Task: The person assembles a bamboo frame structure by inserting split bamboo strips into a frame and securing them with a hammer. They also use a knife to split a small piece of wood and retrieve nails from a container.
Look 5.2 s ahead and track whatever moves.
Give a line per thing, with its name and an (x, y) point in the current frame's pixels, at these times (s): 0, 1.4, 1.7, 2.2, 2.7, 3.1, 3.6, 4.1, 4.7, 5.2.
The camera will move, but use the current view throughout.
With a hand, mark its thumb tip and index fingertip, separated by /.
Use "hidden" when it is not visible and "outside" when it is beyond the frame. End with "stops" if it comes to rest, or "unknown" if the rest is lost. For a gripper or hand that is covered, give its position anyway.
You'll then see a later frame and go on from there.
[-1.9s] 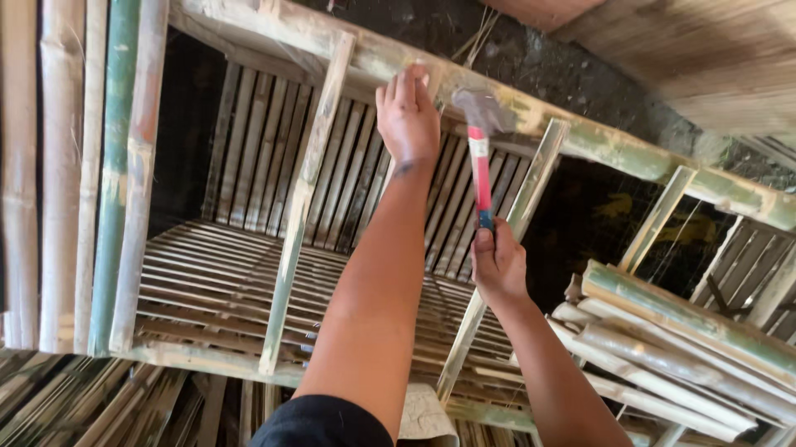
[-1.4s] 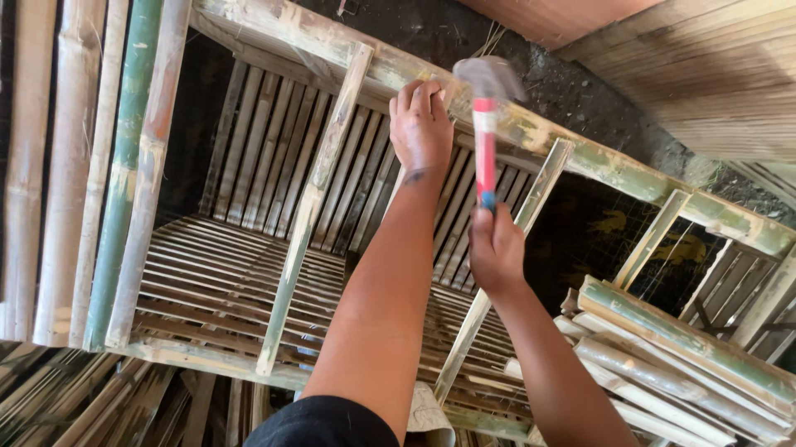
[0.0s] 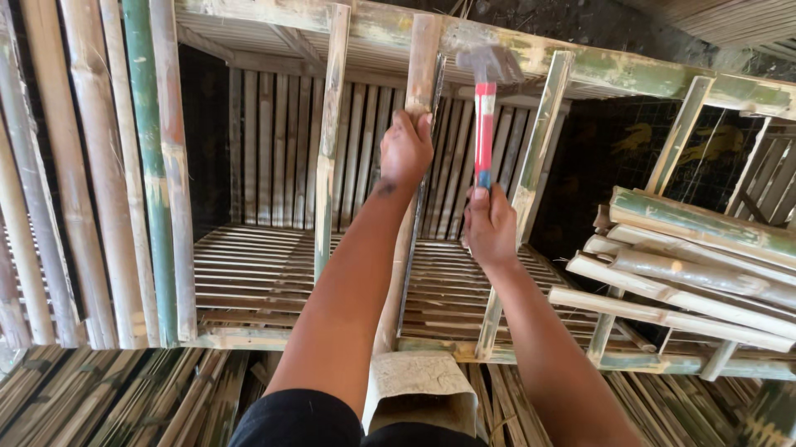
claw hammer with red and blue handle: (484, 130) (451, 88) (451, 90) (492, 141) (517, 378) (500, 400) (429, 424) (383, 432) (378, 421) (378, 427)
left hand: (427, 118)/(411, 123) (429, 119)/(413, 125) (428, 119)/(412, 125) (428, 117)/(412, 118) (401, 445)/(413, 431) outside/(396, 426) (362, 440)/(362, 429) (376, 356)/(385, 355) (379, 361)/(382, 360) (396, 245)/(392, 243)
right hand: (480, 186)/(469, 199) (451, 137)/(462, 145) (454, 145)/(465, 153) (484, 201)/(488, 212) (500, 386)/(502, 390) (484, 411)/(490, 406) (417, 432)/(424, 437) (375, 437)/(372, 444) (371, 435)/(372, 419) (375, 441)/(365, 441)

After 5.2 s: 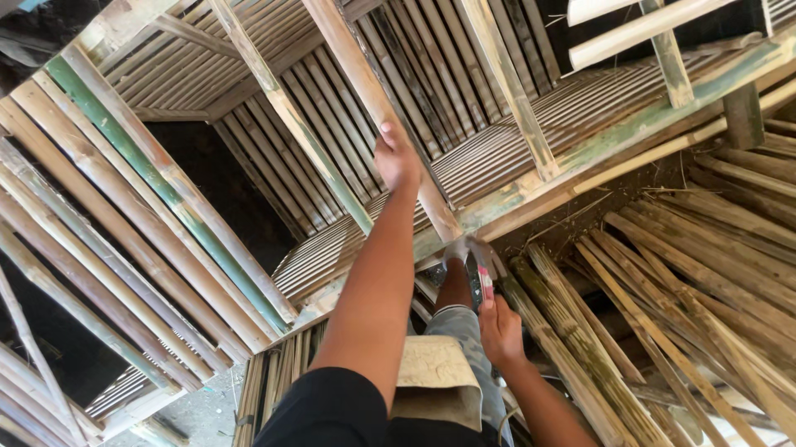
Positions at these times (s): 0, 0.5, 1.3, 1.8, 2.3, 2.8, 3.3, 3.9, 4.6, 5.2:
claw hammer with red and blue handle: (486, 292) (456, 305) (512, 331) (473, 277) (496, 328) (505, 310) (510, 299) (523, 260) (517, 225) (497, 240)
left hand: (386, 121)/(392, 132) (386, 122)/(393, 137) (387, 120)/(393, 136) (388, 121)/(393, 138) (388, 124)/(394, 140) (391, 128)/(395, 142) (409, 316)/(405, 307) (461, 355)/(459, 330) (445, 259)/(440, 256) (450, 237)/(441, 238)
right hand: (489, 303)/(483, 312) (457, 313)/(472, 309) (494, 314)/(488, 305) (476, 298)/(480, 295) (477, 305)/(473, 299) (492, 300)/(486, 298) (512, 309)/(506, 320) (532, 278)/(537, 272) (536, 237)/(546, 242) (514, 253)/(529, 246)

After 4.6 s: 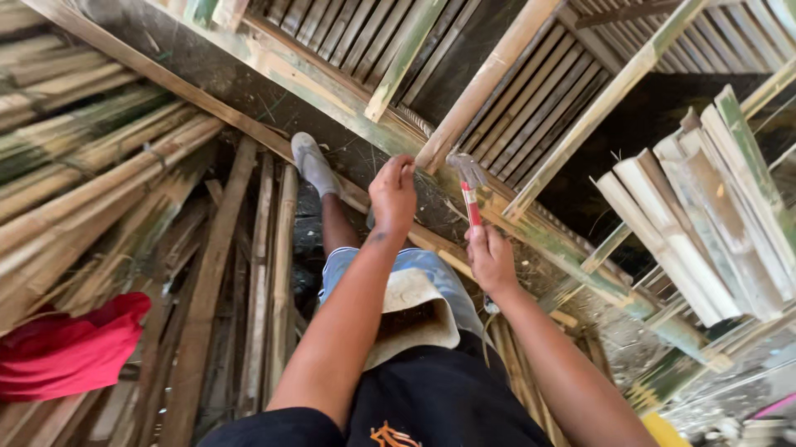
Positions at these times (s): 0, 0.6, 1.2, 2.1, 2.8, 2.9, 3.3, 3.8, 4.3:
claw hammer with red and blue handle: (473, 209) (459, 199) (499, 242) (470, 181) (474, 192) (483, 192) (514, 191) (580, 114) outside
left hand: (411, 166)/(411, 159) (425, 160)/(423, 152) (423, 163)/(404, 164) (421, 188)/(404, 183) (394, 276)/(392, 265) (399, 263)/(398, 247) (438, 269)/(442, 253) (541, 60)/(560, 49) outside
right hand: (476, 228)/(469, 240) (464, 218)/(464, 228) (486, 249)/(469, 230) (474, 201)/(479, 205) (479, 208)/(478, 210) (488, 209)/(485, 209) (507, 234)/(508, 233) (552, 168)/(544, 180) (647, 24)/(621, 50)

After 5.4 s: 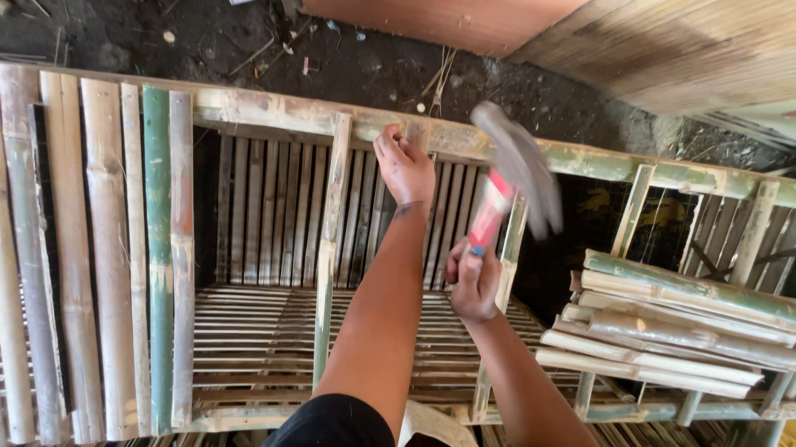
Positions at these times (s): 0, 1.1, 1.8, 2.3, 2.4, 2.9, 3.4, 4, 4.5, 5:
claw hammer with red and blue handle: (494, 209) (443, 190) outside outside outside (650, 410) (442, 321) (372, 301) (371, 311) (445, 272)
narrow pale split bamboo strip: (642, 374) (642, 374) (640, 378) (656, 388) (673, 397) (605, 406) (401, 267) (355, 273) (349, 287) (351, 274)
left hand: (404, 142)/(398, 124) (394, 145)/(392, 132) (528, 367)/(536, 355) (564, 378)/(565, 367) (577, 392)/(574, 380) outside/(551, 420) outside outside outside (335, 231)/(338, 221)
right hand: (466, 249)/(452, 250) (458, 234)/(455, 244) (561, 443)/outside outside outside/(655, 440) (641, 415)/(642, 400) (422, 330)/(429, 317) (354, 302)/(359, 298) (358, 309)/(366, 304) (433, 323)/(431, 326)

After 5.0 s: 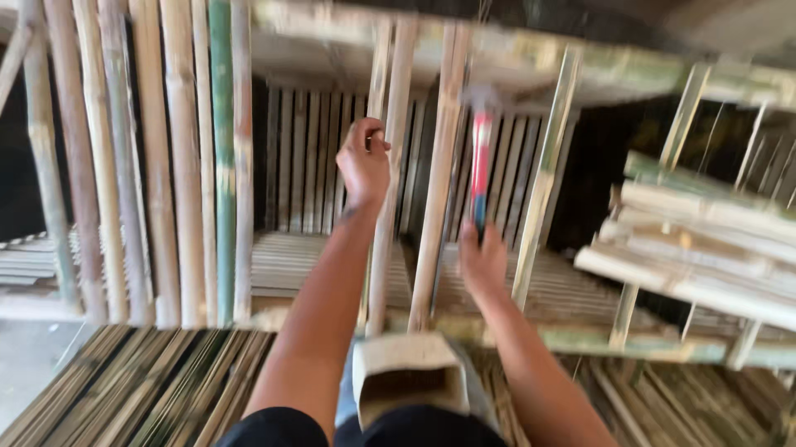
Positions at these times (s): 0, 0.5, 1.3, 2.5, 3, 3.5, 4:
claw hammer with red and blue handle: (480, 168) (463, 85) (467, 73) (440, 65) (508, 84) (450, 68) (499, 189)
narrow pale split bamboo strip: (391, 174) (387, 146) (396, 104) (385, 145) (386, 149) (374, 160) (382, 202)
left hand: (376, 130)/(378, 121) (407, 33)/(405, 26) (412, 43)/(396, 33) (414, 67)/(391, 57) (413, 66)/(391, 58) (414, 91)/(398, 74) (430, 376)/(427, 356)
right hand: (468, 215)/(466, 224) (469, 141)/(471, 160) (473, 134)/(479, 151) (450, 126)/(458, 137) (477, 138)/(473, 141) (461, 125)/(472, 142) (489, 240)/(484, 240)

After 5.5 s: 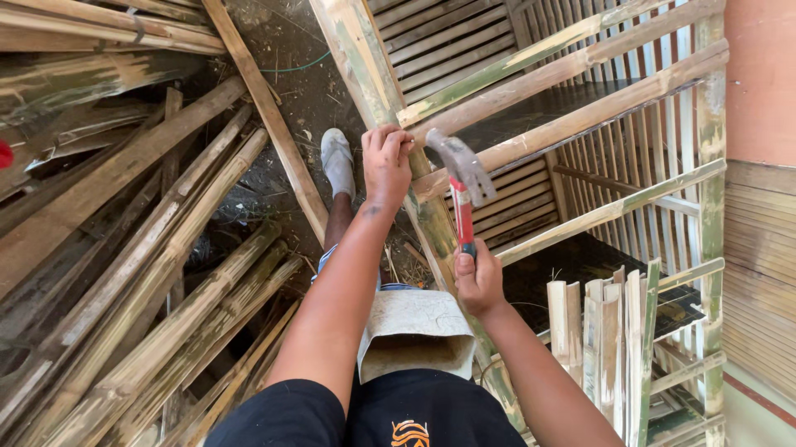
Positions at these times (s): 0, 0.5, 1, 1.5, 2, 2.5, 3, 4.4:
claw hammer with red and blue handle: (463, 214) (447, 194) (458, 210) (437, 205) (458, 194) (461, 250) (506, 239) (549, 411)
brown bamboo strip with orange spot: (611, 354) (611, 354) (611, 354) (611, 354) (611, 354) (611, 354) (611, 354) (639, 391)
left hand: (408, 146)/(407, 138) (406, 148)/(407, 139) (402, 161)/(393, 138) (402, 163)/(395, 140) (404, 162)/(396, 137) (400, 166)/(393, 142) (407, 156)/(402, 128) (567, 324)/(593, 307)
right hand: (461, 252)/(458, 256) (451, 235)/(455, 242) (455, 251)/(448, 256) (444, 246)/(439, 244) (448, 240)/(444, 232) (449, 255)/(454, 235) (502, 277)/(503, 277) (545, 407)/(538, 408)

